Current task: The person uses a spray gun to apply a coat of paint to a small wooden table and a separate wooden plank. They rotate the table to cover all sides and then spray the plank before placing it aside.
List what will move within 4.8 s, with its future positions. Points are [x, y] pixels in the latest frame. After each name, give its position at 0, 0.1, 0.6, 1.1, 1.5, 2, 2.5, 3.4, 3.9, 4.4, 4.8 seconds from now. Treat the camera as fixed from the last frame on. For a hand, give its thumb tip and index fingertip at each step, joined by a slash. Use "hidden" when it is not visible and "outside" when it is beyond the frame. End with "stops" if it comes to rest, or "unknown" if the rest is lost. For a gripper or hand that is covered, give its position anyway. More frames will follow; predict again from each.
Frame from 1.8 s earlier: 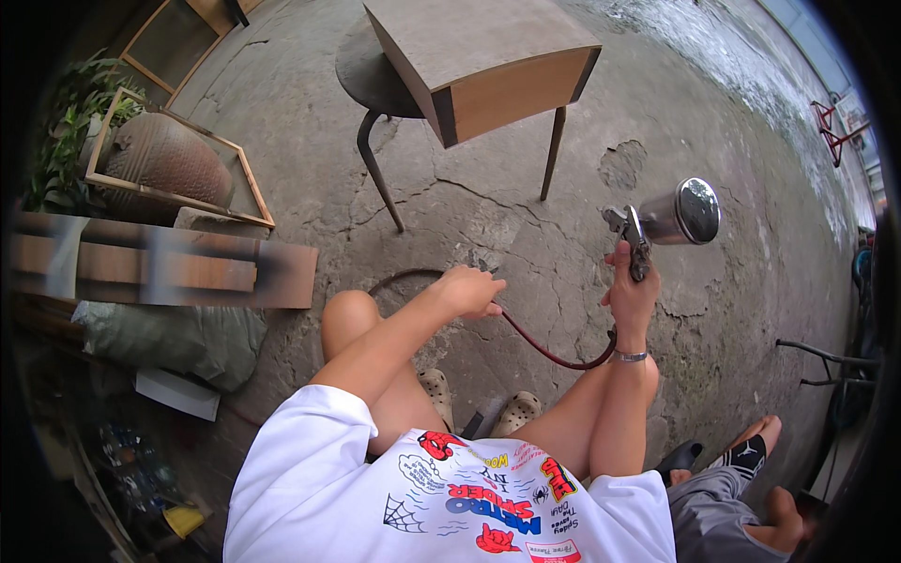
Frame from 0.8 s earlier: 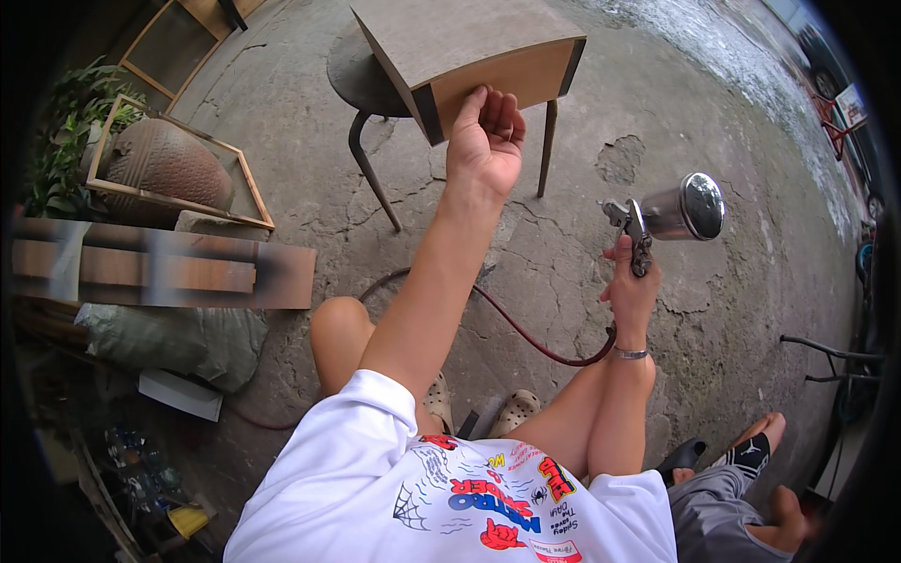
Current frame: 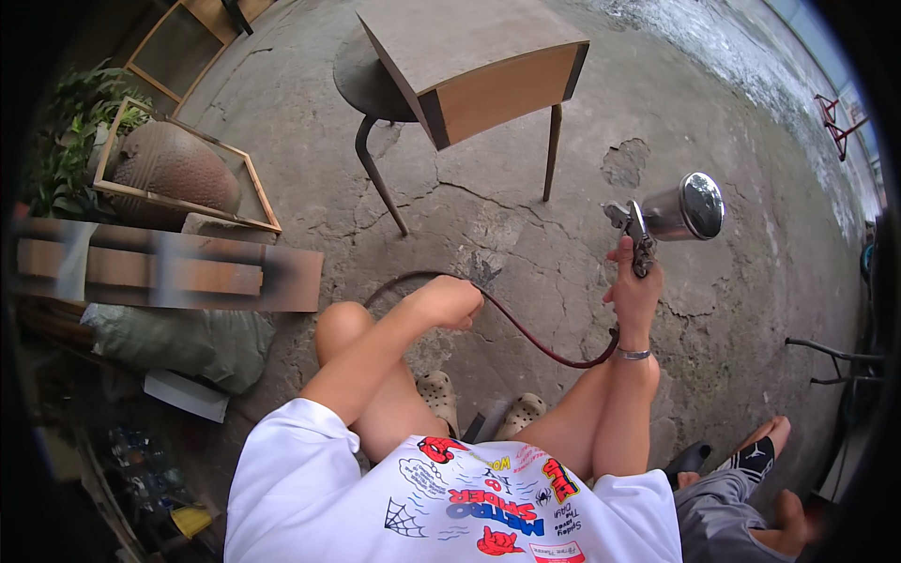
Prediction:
metal spray gun with paint cup and hose: [659, 221] [655, 219] [655, 220] [650, 216] [650, 216] [649, 216] [650, 216] [648, 216] [686, 203] [714, 161] [623, 174]
left hand: [472, 321]/[462, 317] [483, 314]/[475, 308] [478, 307]/[477, 304] [488, 312]/[476, 303] [488, 314]/[467, 303] [491, 315]/[473, 302] [491, 316]/[474, 302] [492, 316]/[474, 301] [494, 321]/[479, 304] [497, 319]/[480, 300] [488, 304]/[463, 290]
right hand: [623, 236]/[617, 254] [623, 232]/[615, 252] [622, 233]/[612, 258] [617, 232]/[612, 253] [617, 232]/[610, 252] [618, 234]/[612, 252] [618, 233]/[612, 251] [614, 232]/[611, 251] [649, 215]/[638, 239] [672, 168]/[659, 189] [574, 215]/[579, 214]

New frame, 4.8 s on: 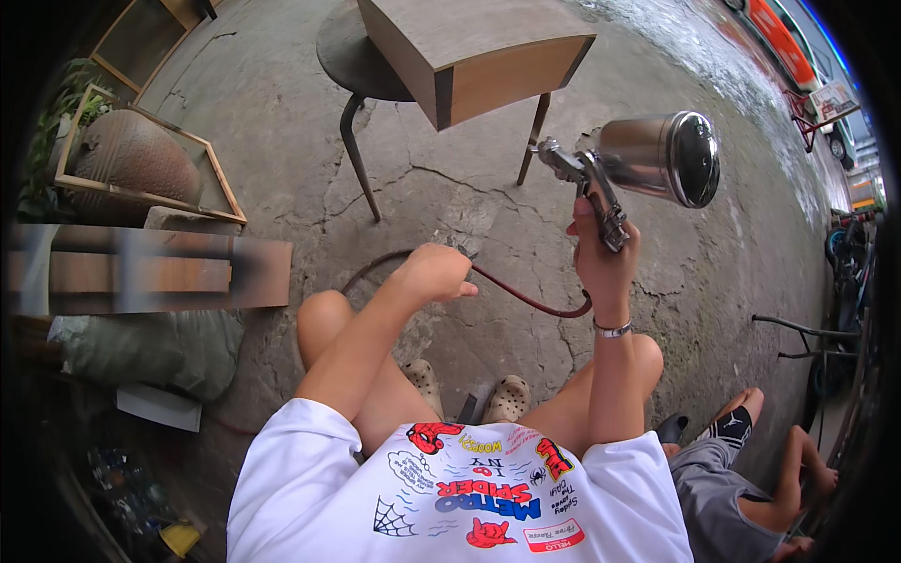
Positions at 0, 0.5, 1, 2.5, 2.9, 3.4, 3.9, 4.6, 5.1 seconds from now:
metal spray gun with paint cup and hose: [619, 166] [557, 192] [604, 146] [581, 164] [594, 143] [658, 112] [667, 121] [587, 143] [586, 130]
right hand: [572, 204]/[574, 203] [504, 256]/[514, 244] [555, 185]/[562, 189] [521, 221]/[532, 215] [539, 195]/[543, 196] [614, 130]/[610, 145] [620, 138]/[610, 151] [528, 194]/[535, 190] [528, 186]/[534, 185]

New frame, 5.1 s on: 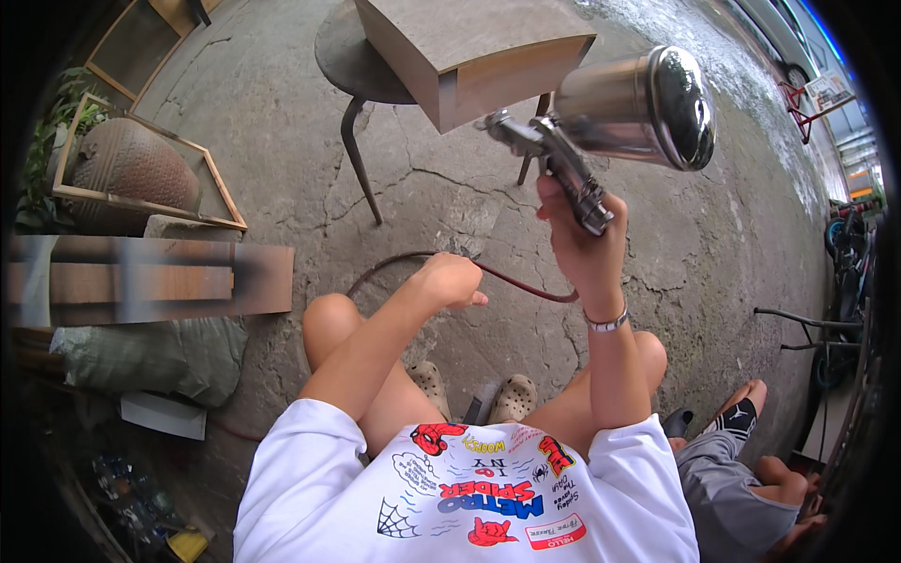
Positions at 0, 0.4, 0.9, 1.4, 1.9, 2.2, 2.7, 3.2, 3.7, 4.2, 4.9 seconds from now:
metal spray gun with paint cup and hose: [591, 129] [639, 109] [693, 100] [637, 122] [576, 139] [587, 122] [654, 95] [689, 82] [673, 88] [600, 106] [661, 83]
right hand: [535, 186]/[540, 185] [590, 135]/[588, 148] [646, 104]/[636, 123] [584, 155]/[579, 160] [510, 211]/[522, 204] [518, 191]/[527, 187] [603, 120]/[598, 134] [645, 91]/[636, 117] [626, 114]/[615, 138] [536, 169]/[540, 182] [615, 109]/[610, 133]

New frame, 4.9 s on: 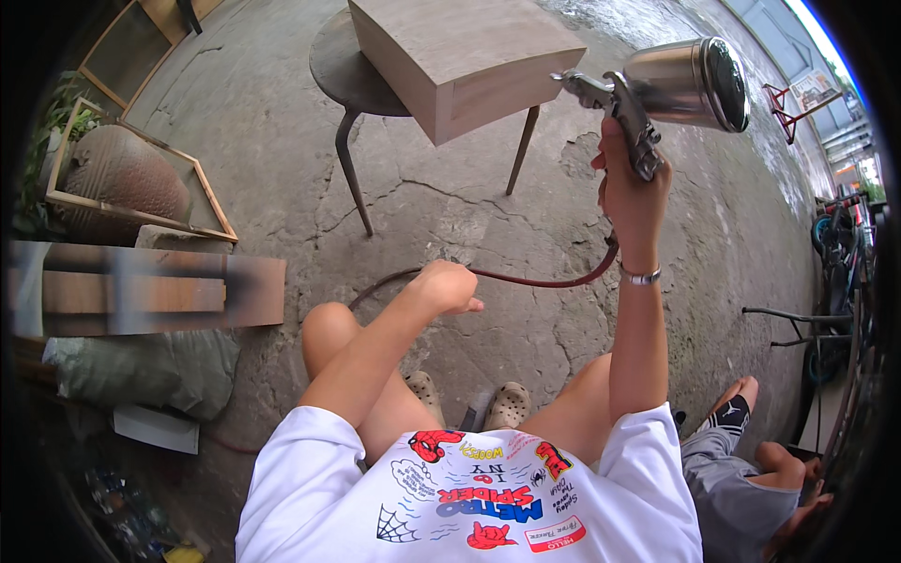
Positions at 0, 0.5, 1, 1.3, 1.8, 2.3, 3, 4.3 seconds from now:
metal spray gun with paint cup and hose: [649, 96] [683, 135] [619, 212] [624, 207] [622, 207] [600, 184] [572, 173] [608, 183]
left hand: [479, 309]/[455, 297] [471, 307]/[446, 294] [468, 304]/[455, 284] [475, 298]/[461, 279] [345, 132]/[324, 133] [351, 150]/[318, 126] [373, 158]/[317, 124] [378, 150]/[323, 123]
right hand: [605, 122]/[600, 145] [635, 142]/[622, 161] [585, 230]/[575, 245] [591, 225]/[582, 243] [596, 223]/[585, 241] [573, 204]/[570, 221] [546, 199]/[547, 216] [578, 199]/[572, 222]

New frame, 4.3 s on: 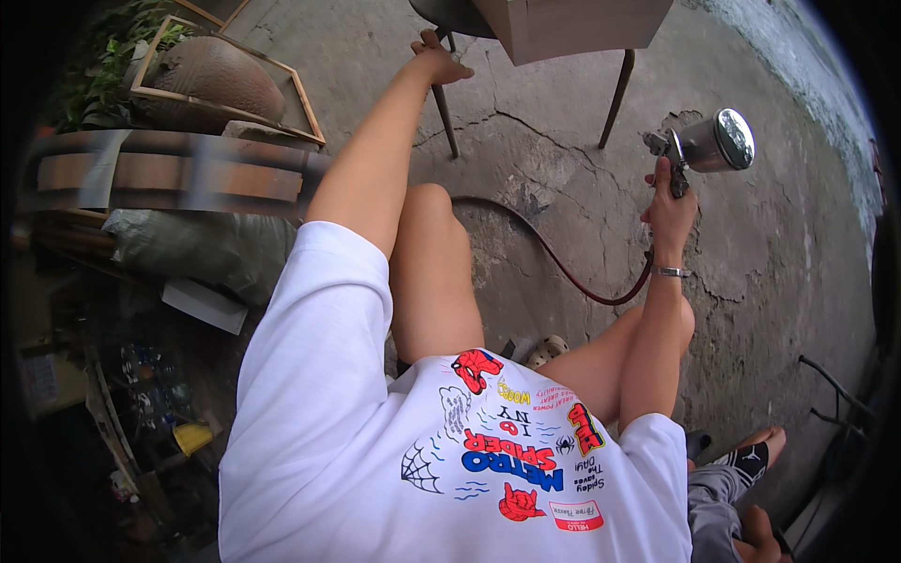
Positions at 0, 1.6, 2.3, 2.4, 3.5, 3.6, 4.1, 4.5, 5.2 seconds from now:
metal spray gun with paint cup and hose: [694, 149] [673, 136] [683, 144] [686, 142] [674, 140] stops
left hand: [473, 76]/[420, 44] [441, 69]/[418, 40] [419, 59]/[415, 36] [429, 67]/[428, 41] [469, 76]/[413, 39] stops
right hand: [660, 156]/[652, 182] [643, 148]/[639, 174] [647, 152]/[641, 180] [651, 152]/[645, 180] [642, 151]/[638, 176] stops

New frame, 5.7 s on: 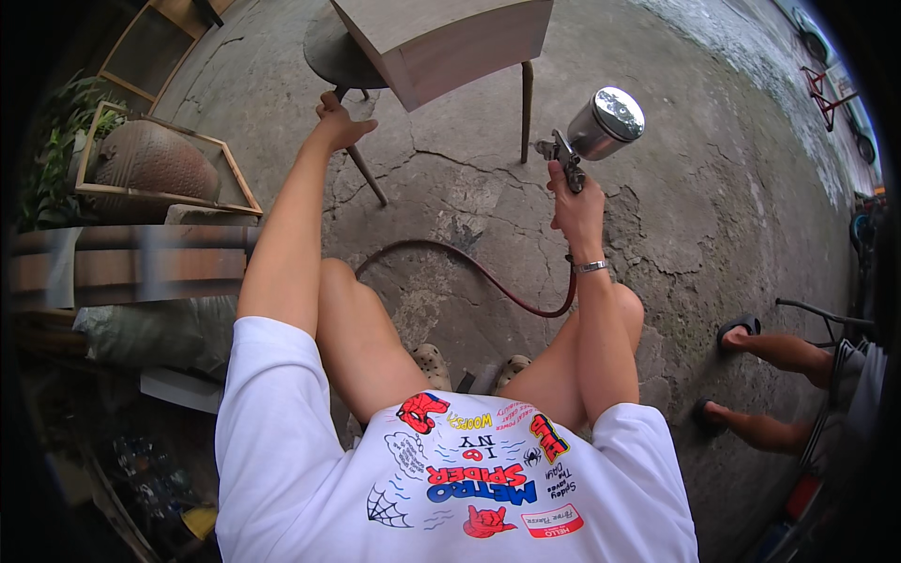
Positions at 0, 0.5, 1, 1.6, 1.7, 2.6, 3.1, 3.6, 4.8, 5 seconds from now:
metal spray gun with paint cup and hose: [586, 139] [583, 139] [581, 138] [579, 138] [579, 138] [638, 124] [633, 118] [544, 147] [645, 91] [602, 103]
left hand: [376, 125]/[320, 97] [375, 125]/[320, 99] [376, 125]/[320, 98] [376, 125]/[319, 97] [375, 125]/[319, 96] [379, 123]/[326, 98] [368, 132]/[315, 117] [469, 306]/[459, 280] [470, 294]/[452, 277] [474, 292]/[455, 275]
right hand: [550, 160]/[555, 188] [550, 159]/[552, 192] [549, 159]/[551, 191] [547, 160]/[549, 191] [547, 160]/[549, 191] [596, 141]/[593, 164] [584, 141]/[584, 162] [490, 202]/[502, 201] [604, 107]/[598, 129] [554, 136]/[553, 152]

